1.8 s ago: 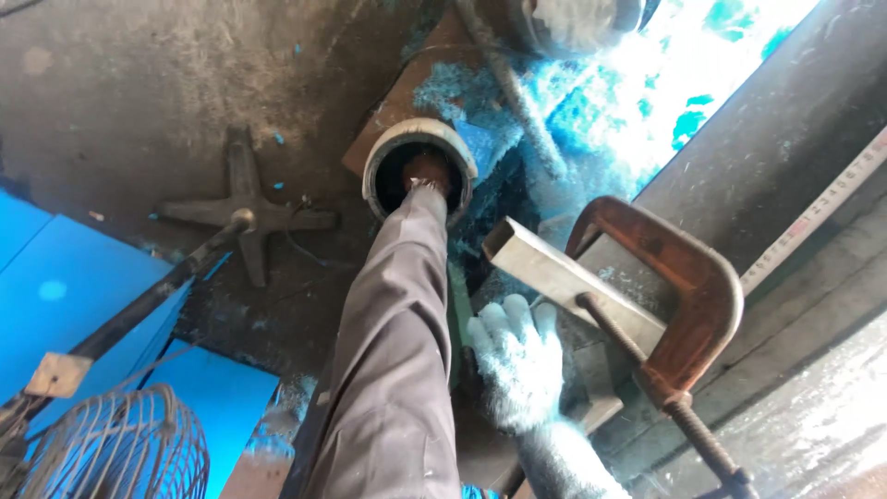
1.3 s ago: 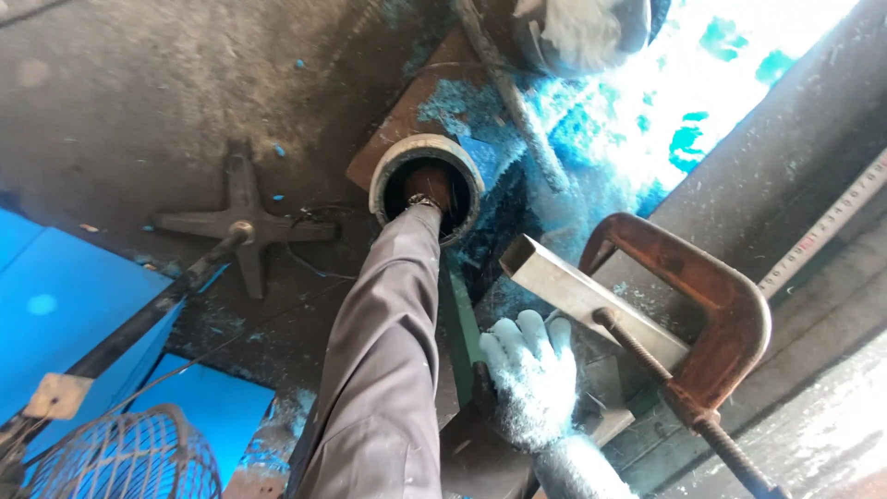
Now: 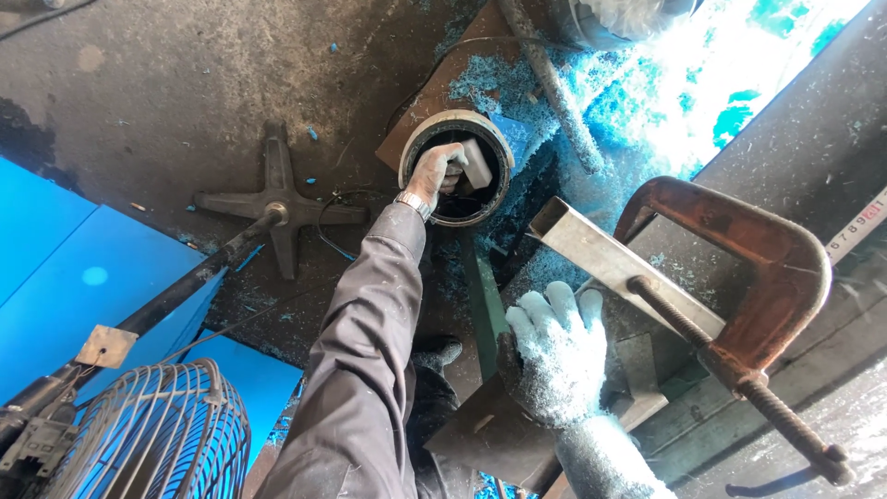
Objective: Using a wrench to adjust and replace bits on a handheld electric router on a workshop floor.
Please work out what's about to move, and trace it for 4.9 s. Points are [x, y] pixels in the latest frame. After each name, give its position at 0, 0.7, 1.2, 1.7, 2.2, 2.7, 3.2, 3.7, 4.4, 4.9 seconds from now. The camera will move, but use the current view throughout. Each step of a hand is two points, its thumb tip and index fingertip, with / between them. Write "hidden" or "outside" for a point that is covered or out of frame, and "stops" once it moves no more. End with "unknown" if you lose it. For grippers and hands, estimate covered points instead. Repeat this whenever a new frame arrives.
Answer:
small steel wrench: hidden hidden hidden hidden hidden hidden hidden hidden [394, 183] [458, 271]
round white-rimmed tool container: [455, 169] [455, 169] [455, 169] [455, 169] [455, 169] [455, 169] [455, 169] [434, 210] [459, 181] [459, 181]
flat metal block: [474, 164] hidden hidden hidden hidden hidden hidden hidden [441, 194] [441, 194]
left hand: [461, 155]/[450, 163] [469, 150]/[446, 140] [450, 182]/[448, 178] [456, 194]/[449, 183] [458, 173]/[447, 157] [463, 172]/[448, 161] [460, 181]/[456, 179] [438, 188]/[433, 198] [411, 192]/[430, 192] [459, 285]/[479, 264]
right hand: [503, 342]/[514, 317] [506, 342]/[513, 318] [491, 359]/[489, 331] [492, 352]/[493, 321] [489, 341]/[496, 319] [496, 334]/[498, 309] [490, 334]/[497, 305] [483, 334]/[492, 317] [501, 371]/[509, 354] [579, 404]/[590, 389]

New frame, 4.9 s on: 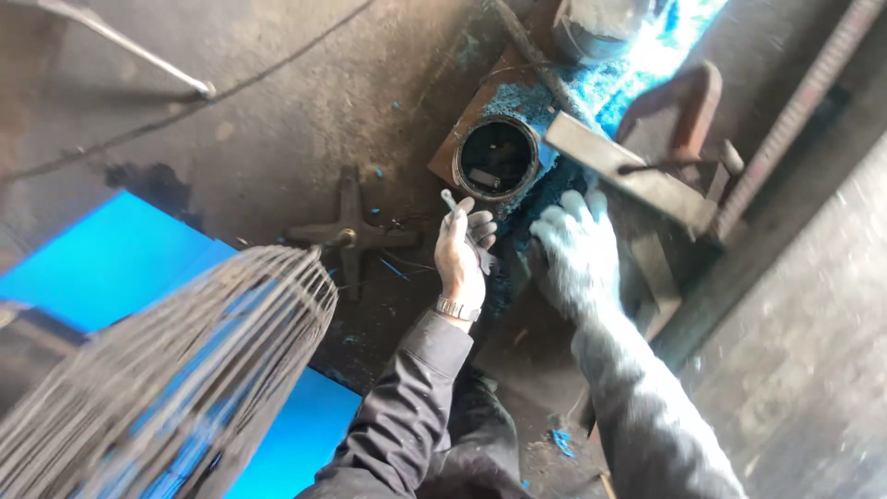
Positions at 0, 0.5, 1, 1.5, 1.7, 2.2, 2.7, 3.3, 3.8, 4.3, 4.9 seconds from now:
black open-end wrench: [471, 243] [695, 330] outside outside outside outside outside outside outside outside [774, 439]
small steel wrench: [453, 207] [668, 337] outside outside outside hidden hidden hidden hidden hidden hidden
beige power socket box: hidden hidden [658, 378] [658, 378] [658, 378] [658, 378] [658, 378] [658, 378] [658, 378] [658, 378] [682, 346]
left hand: [454, 213]/[468, 203] [678, 350]/[694, 344] outside outside outside outside outside outside outside unknown
right hand: [533, 250]/[536, 237] [619, 384]/[615, 372] outside outside outside outside outside outside outside outside [772, 446]/[767, 439]

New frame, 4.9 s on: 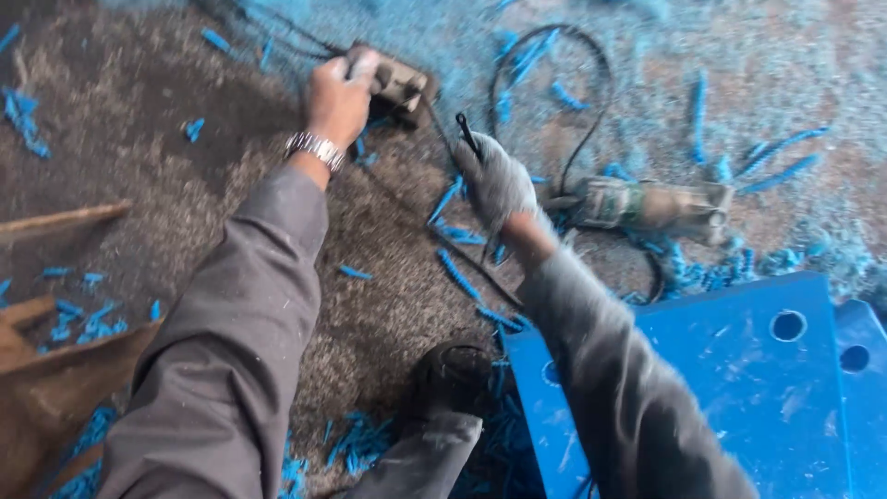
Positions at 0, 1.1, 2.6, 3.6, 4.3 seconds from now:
black open-end wrench: [470, 139] [426, 106] hidden [430, 96] [425, 84]
beige power socket box: [391, 83] [425, 113] [407, 155] [407, 123] [417, 129]
left hand: [371, 69]/[370, 91] [385, 100]/[380, 107] unknown
right hand: [460, 152]/[465, 152] [405, 124]/[434, 123] [397, 159]/[415, 134] [413, 120]/[448, 122] [413, 109]/[442, 112]

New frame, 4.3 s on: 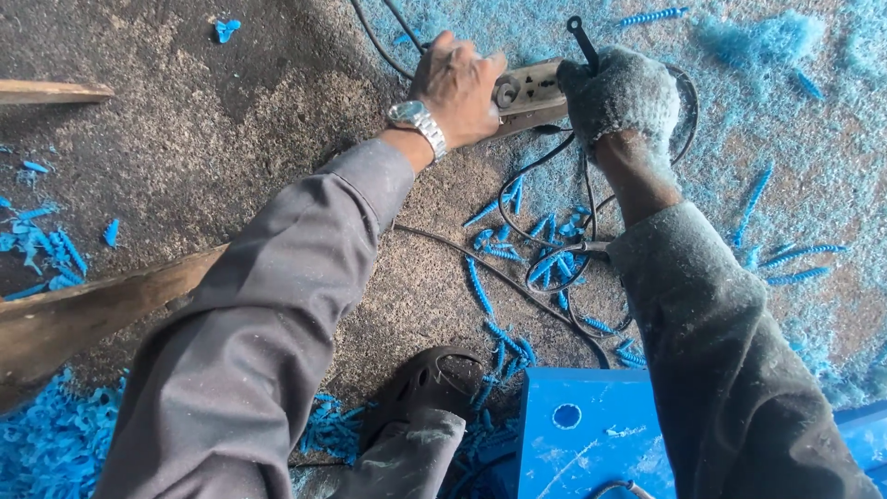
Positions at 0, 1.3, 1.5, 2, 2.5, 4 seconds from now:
black open-end wrench: [586, 47] [591, 81] [597, 88] [660, 134] [647, 246] hidden
green and silver trim router: [739, 255] [739, 255] [739, 255] [739, 255] [690, 290] [666, 346]
beige power socket box: [529, 94] [541, 109] [541, 113] [509, 131] [527, 112] [527, 112]
black power plug with cord: [546, 129] [546, 129] [546, 129] [648, 110] [601, 132] [601, 132]
left hand: [482, 105]/[487, 85] [524, 127]/[520, 76] [515, 101]/[528, 80] [481, 125]/[506, 96] [444, 111]/[484, 50] [614, 330]/[609, 282]
right hand: [564, 69]/[585, 85] [571, 92]/[593, 115] [574, 95]/[581, 126] [635, 141]/[658, 169] [625, 247]/[613, 265] outside

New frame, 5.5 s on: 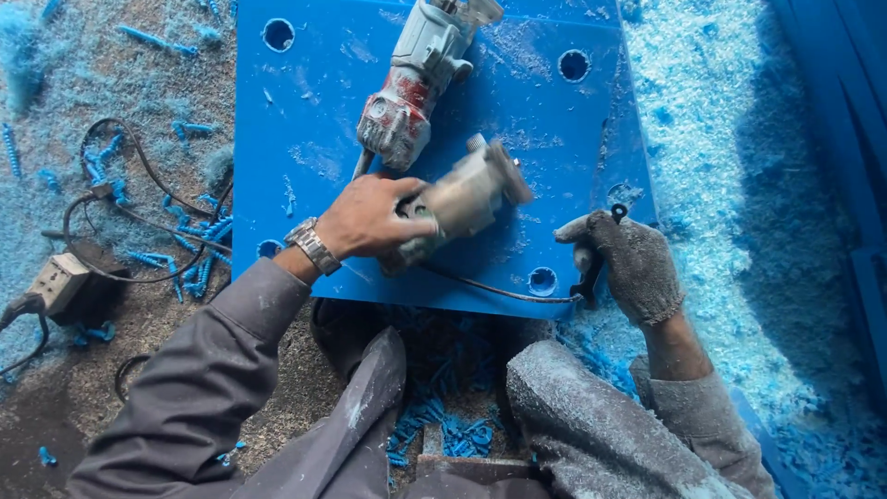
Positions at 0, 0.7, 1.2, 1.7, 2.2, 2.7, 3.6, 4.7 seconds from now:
black open-end wrench: [599, 261] [585, 273] [562, 288] [552, 268] [522, 276] [458, 290] [484, 245] [472, 264]
small steel wrench: hidden hidden [342, 215] [345, 225] [348, 239] [414, 244] hidden hidden
green and silver trim router: [455, 205] [459, 212] [413, 209] [418, 214] [408, 216] stops
left hand: [434, 243]/[422, 202] [425, 272]/[415, 205] [368, 263]/[379, 198] [380, 246]/[385, 195] [370, 241]/[380, 222] [415, 249]/[465, 244] [423, 272]/[394, 197] [426, 271]/[396, 198]
right hand: [598, 216]/[565, 235] [576, 230]/[553, 255] [552, 245]/[527, 270] [582, 248]/[555, 253] [545, 262]/[532, 262] [468, 319]/[462, 319] [469, 256]/[502, 275] [456, 271]/[492, 289]

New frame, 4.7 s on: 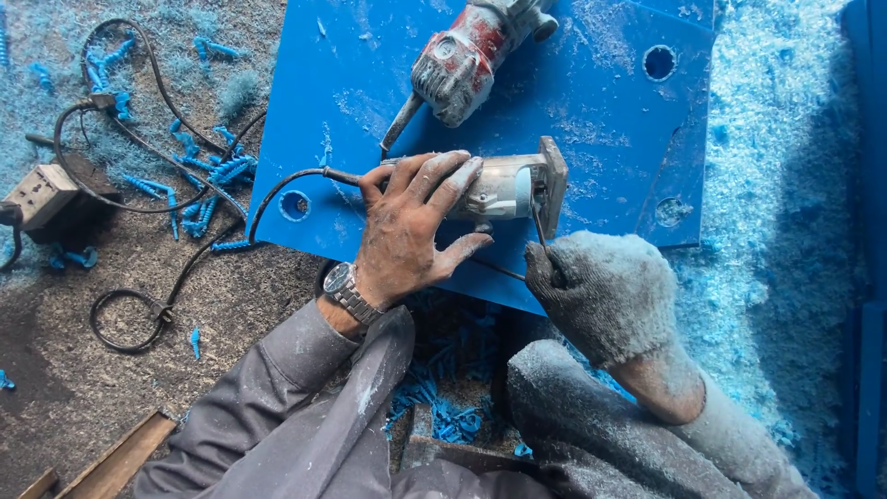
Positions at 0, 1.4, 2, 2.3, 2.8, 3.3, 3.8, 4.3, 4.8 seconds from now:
black open-end wrench: [546, 247] [620, 243] [545, 186] [541, 181] [543, 211] [546, 227] [553, 213] [562, 217] [535, 146]
small steel wrench: hidden [549, 230] [550, 232] [551, 233] [548, 235] [546, 237] [543, 239] [539, 240] [538, 244]
green and silver trim router: [482, 190] [473, 187] [466, 187] [463, 186] [466, 168] [468, 175] [467, 173] stops
left hand: [489, 247]/[477, 164] [531, 233]/[550, 213] [530, 229]/[546, 208] [533, 227]/[543, 209] [521, 224]/[535, 206] [530, 232]/[545, 209] [535, 240]/[541, 213] [533, 244]/[539, 213] [531, 246]/[536, 216]
right hand: [529, 251]/[561, 275] [686, 233]/[646, 244] [552, 185]/[545, 163] [544, 169]/[543, 145] [544, 231]/[540, 202] [554, 257]/[554, 228] [558, 258]/[563, 229] [574, 263]/[576, 236] [537, 129]/[567, 131]

